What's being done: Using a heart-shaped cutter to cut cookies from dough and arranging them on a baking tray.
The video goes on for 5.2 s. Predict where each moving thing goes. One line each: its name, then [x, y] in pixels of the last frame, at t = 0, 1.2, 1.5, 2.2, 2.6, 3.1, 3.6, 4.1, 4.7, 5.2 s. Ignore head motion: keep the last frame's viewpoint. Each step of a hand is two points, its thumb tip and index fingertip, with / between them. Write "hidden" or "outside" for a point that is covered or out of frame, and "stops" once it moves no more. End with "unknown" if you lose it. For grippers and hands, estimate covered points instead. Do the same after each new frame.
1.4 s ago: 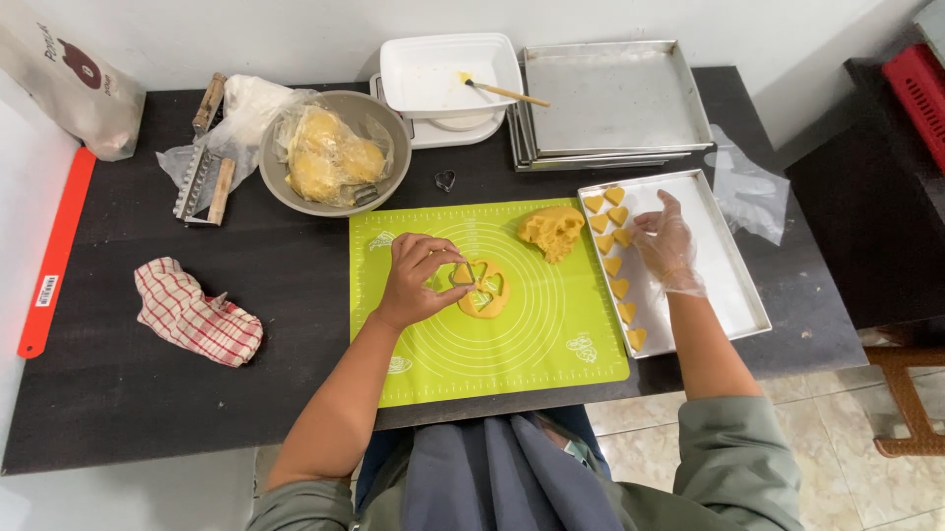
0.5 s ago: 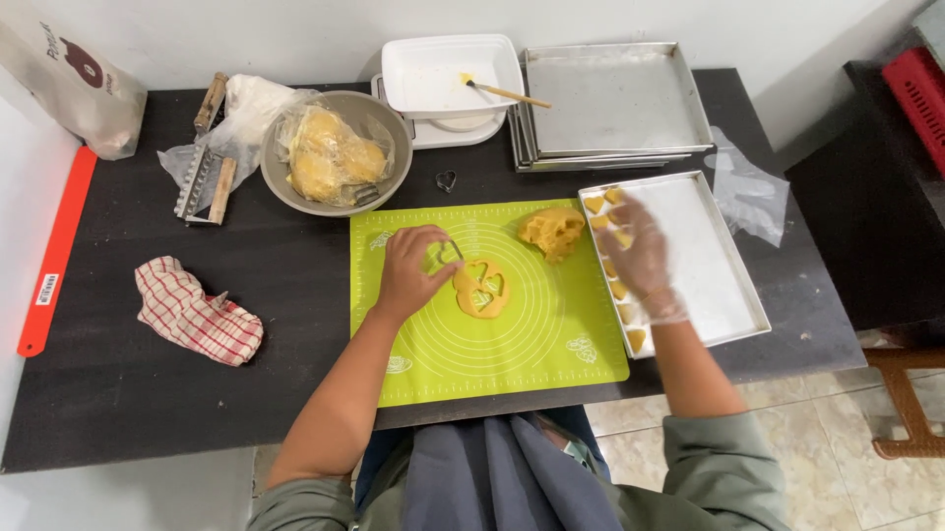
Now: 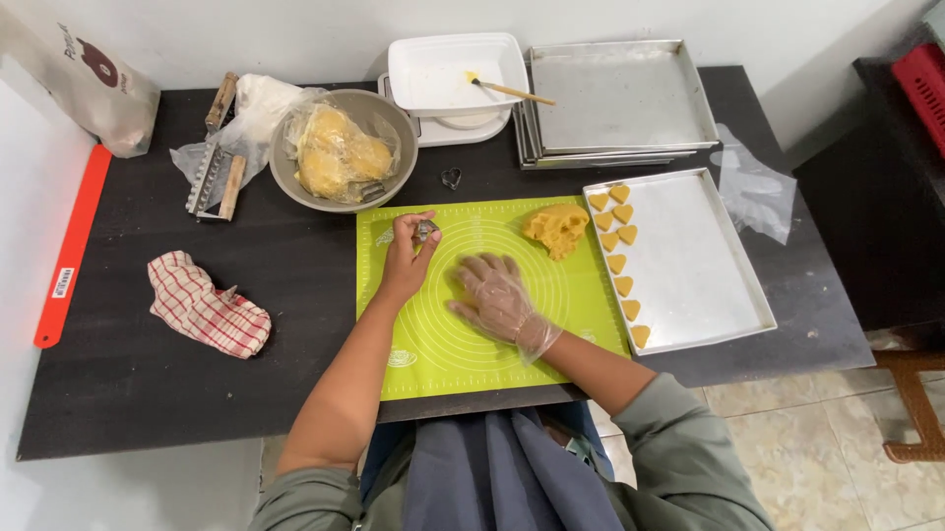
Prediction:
small smooth portion of yellow dough: hidden hidden hidden hidden hidden [554, 208] [496, 270] [496, 283] hidden hidden
left hand: [437, 232]/[423, 222] [445, 237]/[428, 226] [445, 237]/[429, 225] [445, 237]/[430, 226] [445, 237]/[430, 226] [445, 237]/[430, 226] [444, 236]/[429, 223] [445, 237]/[431, 223] [421, 219]/[410, 213] [419, 221]/[411, 215]
right hand: [447, 308]/[452, 272] [516, 264]/[506, 267] [524, 248]/[527, 201] [555, 200]/[558, 189] [559, 207]/[558, 197] [528, 219]/[532, 198] [490, 285]/[485, 261] [493, 281]/[490, 273] [436, 299]/[435, 265] [494, 280]/[494, 249]

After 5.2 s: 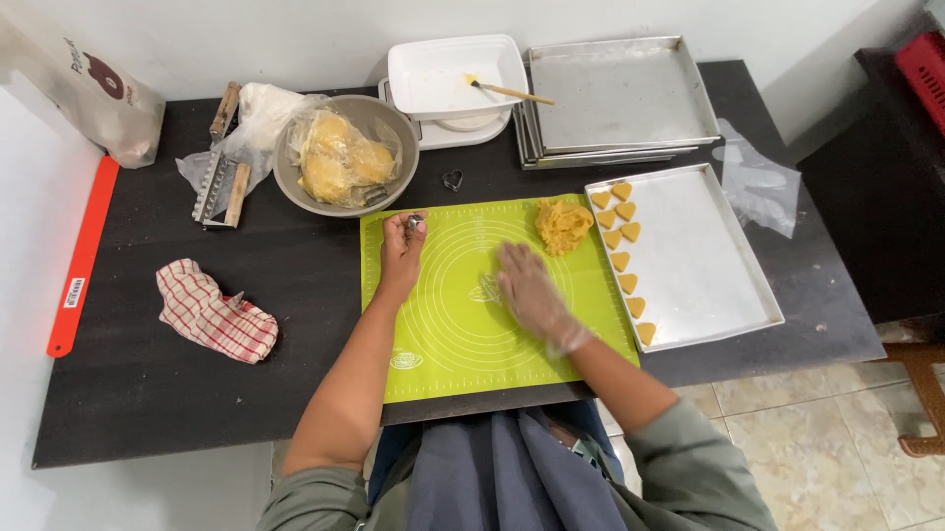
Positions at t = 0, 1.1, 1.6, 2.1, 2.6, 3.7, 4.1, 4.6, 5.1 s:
small smooth portion of yellow dough: hidden [508, 295] [503, 301] [497, 306] [492, 311] hidden hidden [478, 292] hidden
right hand: [497, 280]/[496, 250] [507, 302]/[510, 272] [428, 238]/[446, 211] [477, 342]/[463, 305] [488, 328]/[481, 304] [433, 271]/[436, 245] [420, 267]/[422, 234] [410, 259]/[415, 221] [423, 272]/[420, 231]

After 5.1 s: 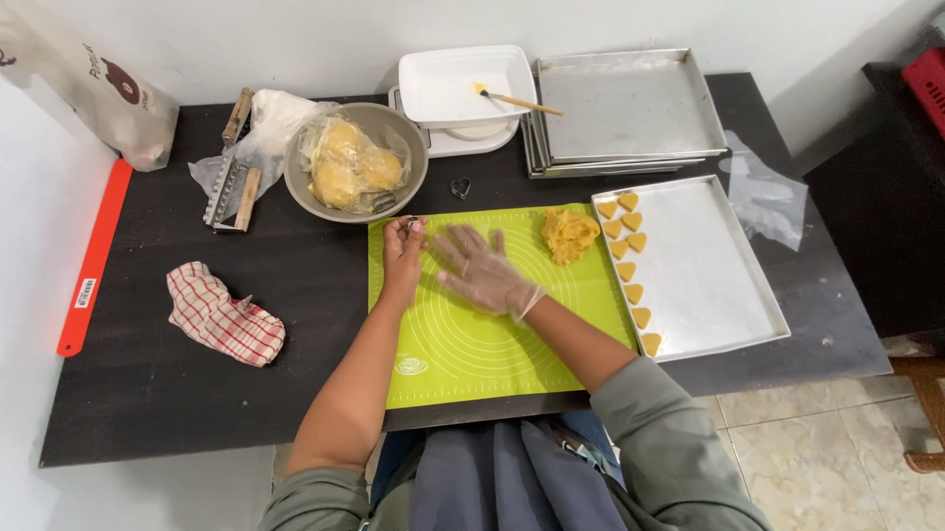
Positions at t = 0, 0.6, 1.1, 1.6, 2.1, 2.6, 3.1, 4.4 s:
right hand: [431, 278]/[429, 237] [427, 307]/[421, 254] [464, 264]/[472, 230] [498, 289]/[486, 269] [497, 329]/[481, 291] [442, 273]/[445, 235] [432, 281]/[431, 239] [452, 298]/[456, 249]

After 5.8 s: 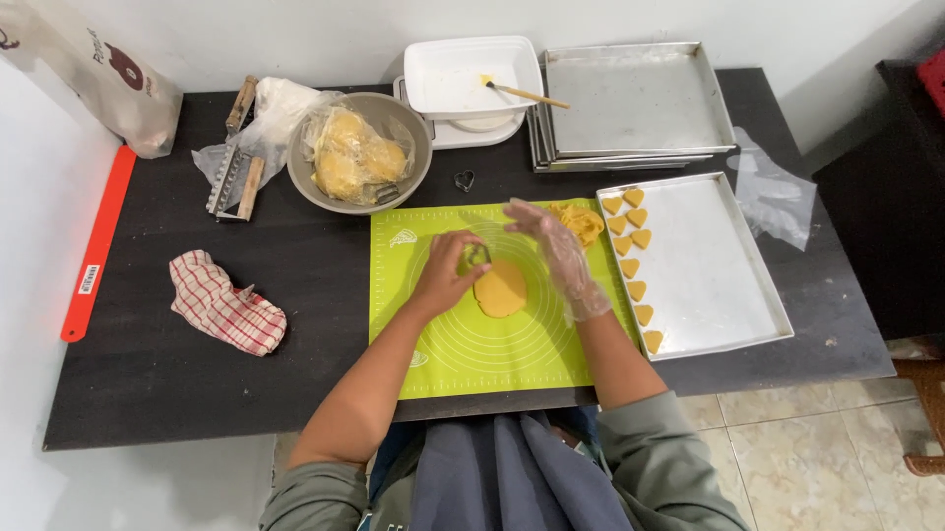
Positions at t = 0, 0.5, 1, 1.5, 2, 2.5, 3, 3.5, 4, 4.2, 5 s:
metal heart-shaped cutter: [475, 255] [496, 267] [497, 267] [496, 269] [495, 268] [496, 268] [530, 235] [527, 237] [499, 269] stops
left hand: [490, 268]/[482, 243] [501, 277]/[504, 256] [502, 281]/[506, 257] [483, 265]/[486, 253] [486, 267]/[487, 259] [487, 267]/[487, 261] [494, 281]/[501, 268] [491, 277]/[494, 266] [481, 264]/[486, 254] [487, 270]/[486, 261] [487, 270]/[485, 266]
right hand: [549, 218]/[511, 200] [564, 215]/[523, 209] [559, 217]/[518, 212] [503, 268]/[504, 250] [503, 279]/[503, 253] [500, 284]/[504, 256] [520, 245]/[534, 227] [519, 246]/[531, 228] [499, 283]/[502, 259] stops

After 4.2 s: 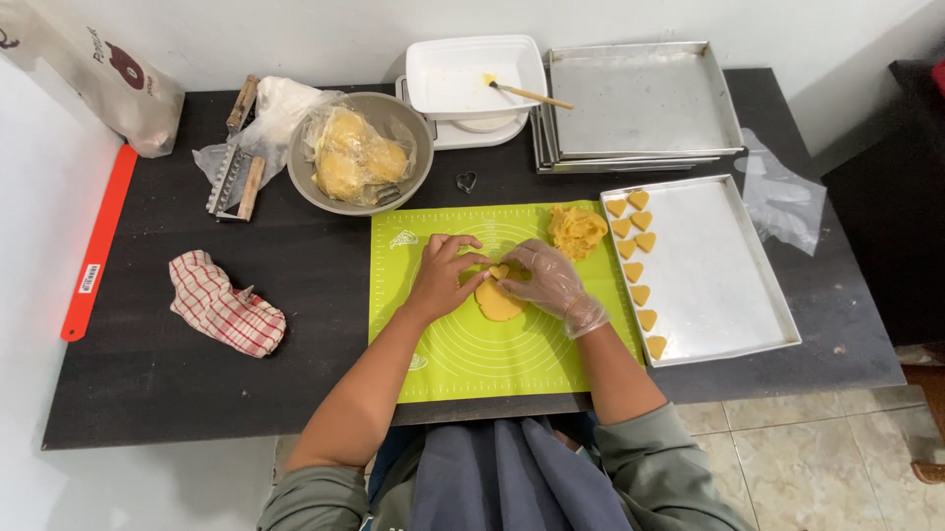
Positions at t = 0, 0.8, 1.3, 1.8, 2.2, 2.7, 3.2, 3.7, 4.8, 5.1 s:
metal heart-shaped cutter: [499, 273] [498, 274] [498, 275] [497, 274] [497, 276] [496, 279] [496, 276] [492, 275] [453, 253] [455, 253]
heart-shaped dough cookie: hidden hidden hidden [497, 274] [497, 276] [496, 279] [497, 279] [496, 272] [581, 245] [659, 258]
left hand: [487, 273]/[487, 265] [487, 273]/[485, 269] [484, 276]/[482, 275] [491, 289]/[489, 266] [494, 300]/[490, 270] [494, 296]/[488, 278] [494, 293]/[500, 265] [495, 289]/[499, 264] [471, 261]/[459, 236] [476, 262]/[465, 237]
right hand: [499, 286]/[502, 262] [504, 284]/[507, 267] [503, 285]/[505, 270] [505, 291]/[506, 265] [503, 294]/[505, 269] [505, 294]/[504, 269] [504, 281]/[502, 269] [486, 284]/[487, 252] [575, 246]/[571, 228] [657, 260]/[663, 247]

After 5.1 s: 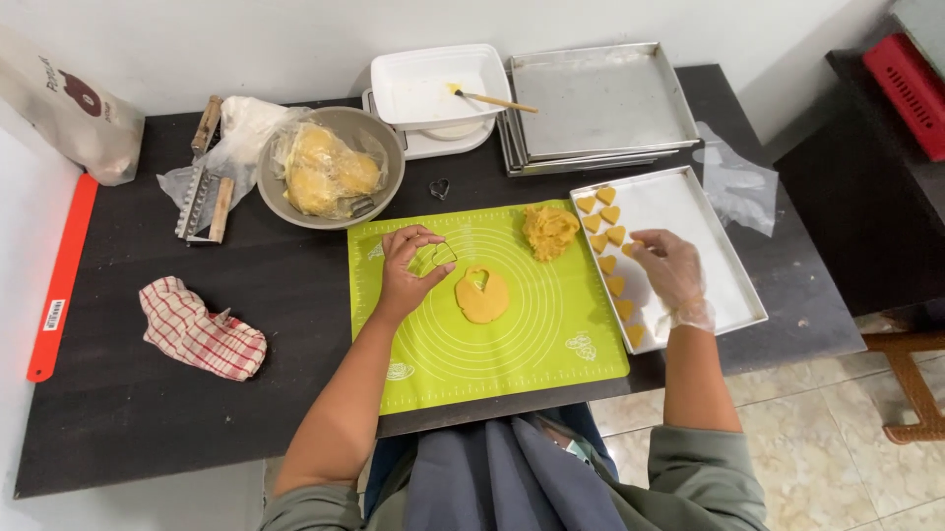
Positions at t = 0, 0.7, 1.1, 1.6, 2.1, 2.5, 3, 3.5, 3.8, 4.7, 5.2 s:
metal heart-shaped cutter: [434, 258] [434, 259] [434, 259] [435, 260] [435, 260] [470, 281] [479, 293] [490, 288] [491, 287] [449, 257] [446, 252]
left hand: [455, 265]/[442, 241] [454, 266]/[443, 243] [455, 266]/[442, 243] [454, 267]/[443, 243] [453, 267]/[442, 241] [474, 293]/[472, 268] [486, 307]/[486, 283] [495, 300]/[497, 279] [497, 300]/[498, 278] [457, 267]/[455, 244] [453, 259]/[448, 240]
right hand: [628, 250]/[633, 237] [624, 253]/[629, 250] [626, 254]/[632, 248] [617, 266]/[623, 251] [622, 264]/[627, 252] [606, 251]/[605, 232] [508, 288]/[505, 275] [516, 283]/[516, 271] [516, 284]/[514, 272] [471, 316]/[474, 264] [461, 305]/[462, 284]

